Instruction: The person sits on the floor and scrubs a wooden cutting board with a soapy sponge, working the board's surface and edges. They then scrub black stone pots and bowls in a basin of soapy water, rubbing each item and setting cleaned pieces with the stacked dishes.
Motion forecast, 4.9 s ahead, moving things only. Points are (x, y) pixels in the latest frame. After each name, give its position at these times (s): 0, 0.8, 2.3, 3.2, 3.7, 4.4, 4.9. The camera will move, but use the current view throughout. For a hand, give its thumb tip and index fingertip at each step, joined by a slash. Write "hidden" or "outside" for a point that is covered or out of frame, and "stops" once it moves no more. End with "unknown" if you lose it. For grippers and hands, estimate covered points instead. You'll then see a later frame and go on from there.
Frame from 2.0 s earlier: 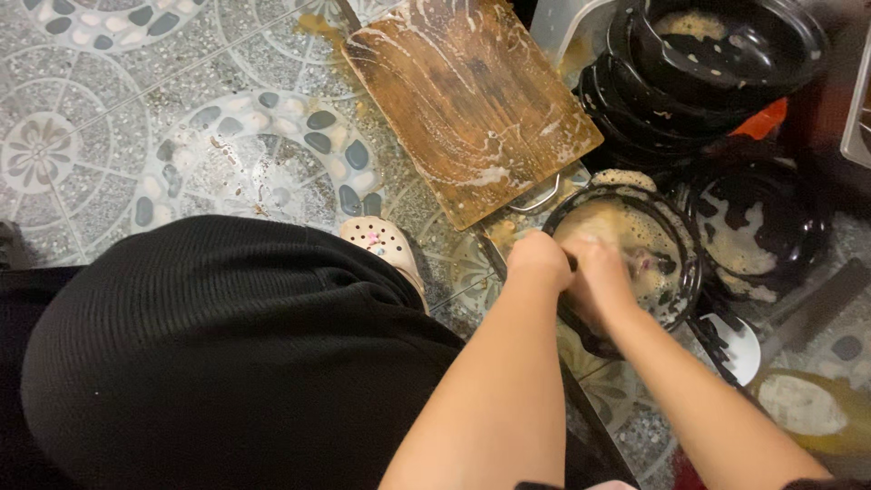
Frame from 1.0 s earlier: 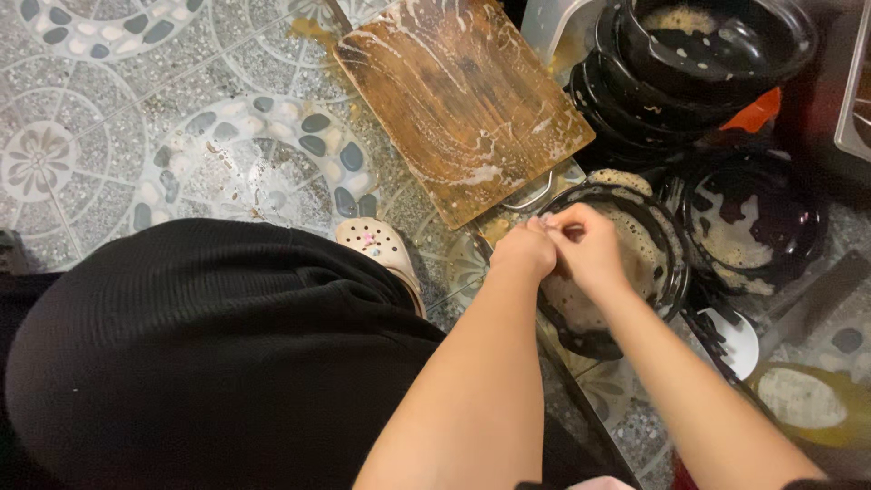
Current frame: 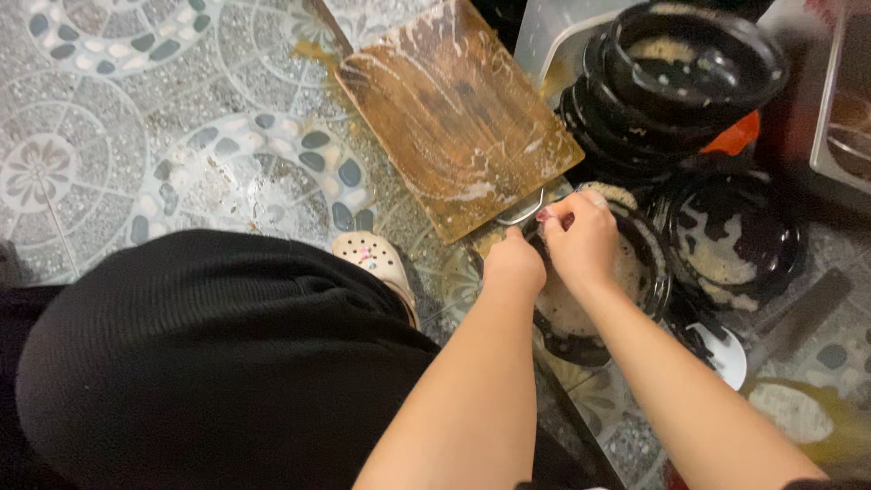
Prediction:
red mesh scrubber: (548, 218) (604, 316) (632, 263) (581, 331) (624, 314) (547, 268) (549, 265)
left hand: (529, 262)/(512, 236) (520, 271)/(507, 253) (523, 264)/(514, 249) (527, 271)/(512, 256) (528, 269)/(517, 258) (532, 243)/(524, 248) (535, 234)/(520, 244)
right hand: (551, 216)/(556, 218) (605, 313)/(624, 317) (643, 264)/(653, 250) (567, 348)/(584, 316) (620, 328)/(633, 307) (529, 262)/(528, 243) (535, 251)/(532, 242)

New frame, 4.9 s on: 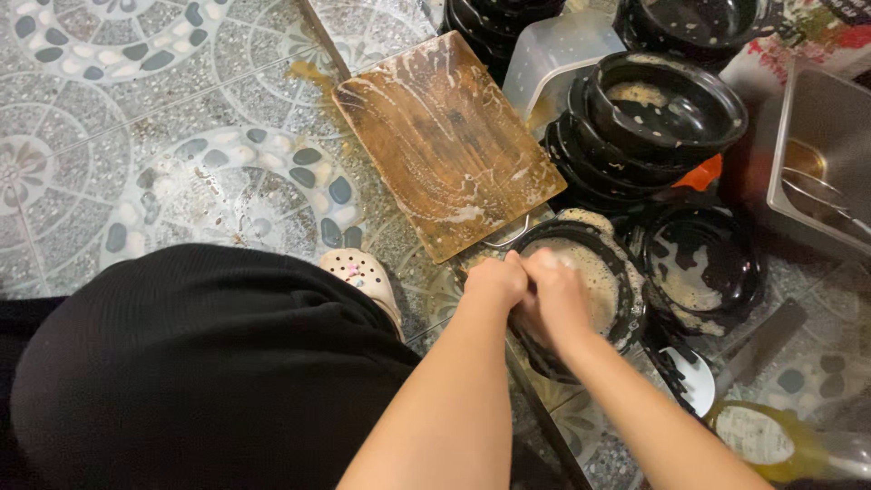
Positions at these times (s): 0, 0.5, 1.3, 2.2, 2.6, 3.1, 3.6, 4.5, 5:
red mesh scrubber: (532, 290) (534, 288) (523, 287) (524, 284) (524, 295) (524, 310) (522, 291) (522, 269) (601, 283)
left hand: (519, 259)/(504, 269) (523, 294)/(509, 286) (515, 274)/(494, 275) (512, 288)/(492, 276) (510, 283)/(491, 275) (508, 288)/(493, 275) (510, 279)/(492, 272) (510, 282)/(498, 279) (512, 300)/(507, 291)
right hand: (519, 276)/(516, 267) (520, 287)/(515, 274) (514, 288)/(513, 280) (509, 287)/(511, 275) (513, 294)/(512, 284) (519, 330)/(515, 321) (509, 287)/(508, 276) (518, 263)/(518, 260) (612, 264)/(617, 260)

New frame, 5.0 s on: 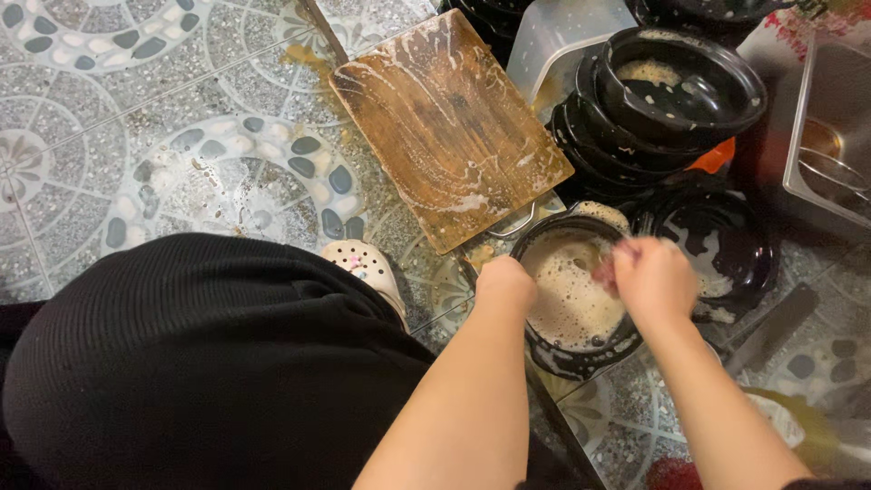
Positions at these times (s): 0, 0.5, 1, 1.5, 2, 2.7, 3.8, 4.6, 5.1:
red mesh scrubber: (610, 269) (622, 306) (592, 238) (629, 307) (590, 346) (567, 258) (545, 307) (531, 312) (527, 297)
left hand: (519, 288)/(513, 279) (519, 288)/(506, 266) (522, 294)/(506, 266) (526, 297)/(497, 273) (522, 295)/(499, 274) (518, 300)/(505, 285) (530, 281)/(508, 275) (513, 288)/(508, 295) (514, 286)/(509, 292)
right hand: (622, 250)/(626, 246) (641, 284)/(650, 283) (587, 219)/(595, 218) (641, 291)/(653, 288) (597, 342)/(592, 335) (584, 272)/(573, 258) (524, 309)/(526, 302) (528, 322)/(527, 307) (516, 293)/(514, 284)

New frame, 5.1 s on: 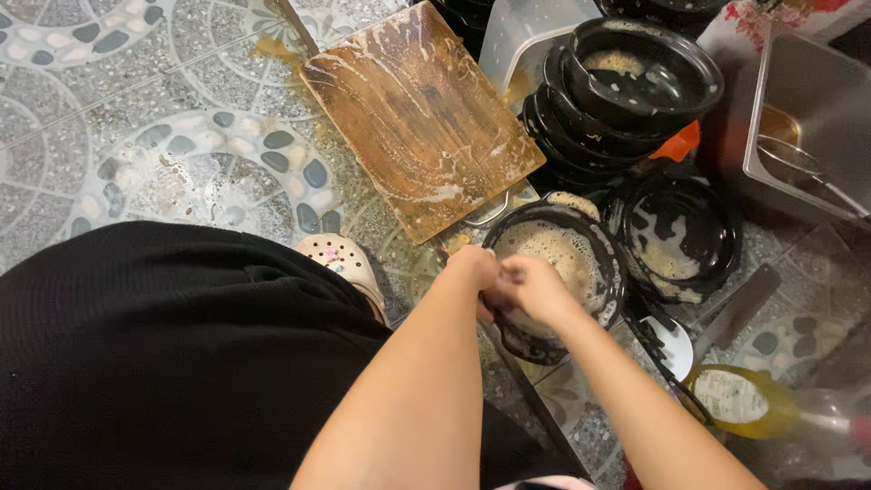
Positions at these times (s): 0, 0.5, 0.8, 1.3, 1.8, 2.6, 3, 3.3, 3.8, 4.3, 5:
black stone pot: (553, 276) (554, 280) (554, 279) (552, 282) (552, 282) (547, 279) (544, 280) (543, 280) (545, 281) (537, 287) (550, 280)
red mesh scrubber: (505, 286) (505, 297) (502, 288) (535, 229) (615, 245) (587, 246) (594, 281) (607, 284) (597, 242) (603, 309) (605, 222)
left hand: (492, 276)/(488, 283) (490, 245)/(482, 257) (493, 253)/(484, 259) (487, 283)/(474, 260) (486, 276)/(477, 263) (479, 268)/(474, 255) (480, 270)/(473, 260) (479, 267)/(476, 259) (479, 276)/(476, 259) (473, 272)/(468, 258) (485, 279)/(468, 242)
right hand: (493, 283)/(492, 274) (499, 304)/(501, 287) (498, 287)/(497, 279) (545, 214)/(535, 212) (646, 233)/(634, 228) (597, 217)/(605, 223) (606, 258)/(619, 259) (595, 288)/(626, 268) (594, 240)/(583, 235) (601, 306)/(604, 312) (601, 219)/(603, 205)

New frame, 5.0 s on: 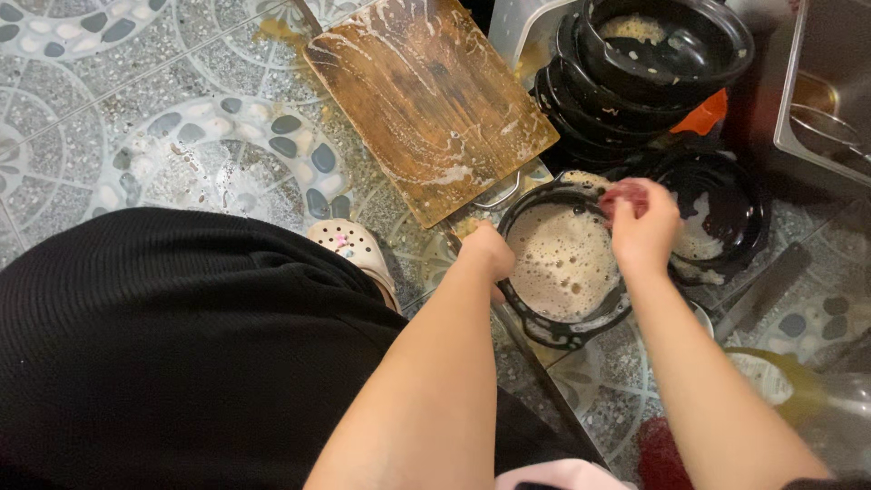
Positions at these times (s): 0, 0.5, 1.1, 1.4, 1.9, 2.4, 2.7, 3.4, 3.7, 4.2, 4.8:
black stone pot: (566, 261) (582, 250) (582, 246) (592, 248) (713, 226) (747, 234) (723, 233) (682, 250) (673, 241) (641, 228) (625, 234)
red mesh scrubber: (625, 200) (536, 266) (529, 270) hidden hidden hidden hidden hidden hidden (661, 286) (666, 272)
left hand: (499, 261)/(481, 223) (523, 258)/(511, 259) (511, 195)/(507, 229) (535, 197)/(517, 223) (552, 189)/(537, 229) (565, 189)/(553, 193) (620, 213)/(586, 224) (610, 203)/(599, 218) (624, 188)/(612, 211) (592, 198)/(603, 221) (587, 203)/(603, 231)
right hand: (621, 197)/(623, 182) (533, 274)/(534, 258) (501, 286)/(527, 268) (524, 290)/(536, 278) (751, 196)/(745, 198) (853, 250)/(815, 212) (834, 244)/(795, 203) (775, 259)/(739, 225) (755, 252)/(716, 221) (724, 246)/(673, 236) (663, 265)/(655, 243)

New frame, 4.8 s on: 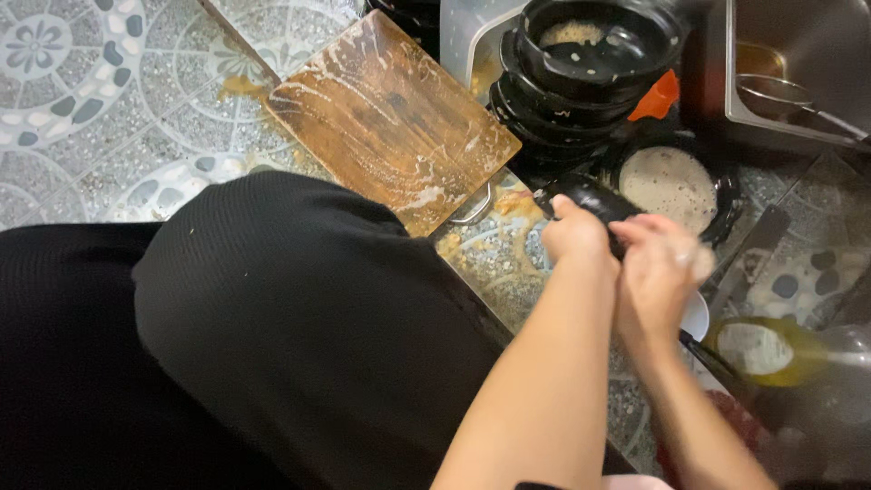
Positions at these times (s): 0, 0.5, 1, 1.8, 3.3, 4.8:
black stone pot: (602, 220) (592, 239) (590, 248) (592, 247) (574, 273) (558, 253)
red mesh scrubber: (650, 251) (653, 240) (640, 233) (620, 222) (634, 262) (618, 244)
left hand: (559, 197)/(580, 221) (533, 203)/(543, 229) (524, 203)/(543, 220) (534, 214)/(545, 239) (502, 230)/(500, 254) (482, 210)/(482, 237)
right hand: (638, 244)/(628, 224) (664, 241)/(657, 222) (551, 250)/(552, 217) (626, 224)/(617, 215) (641, 251)/(629, 254) (631, 241)/(619, 243)

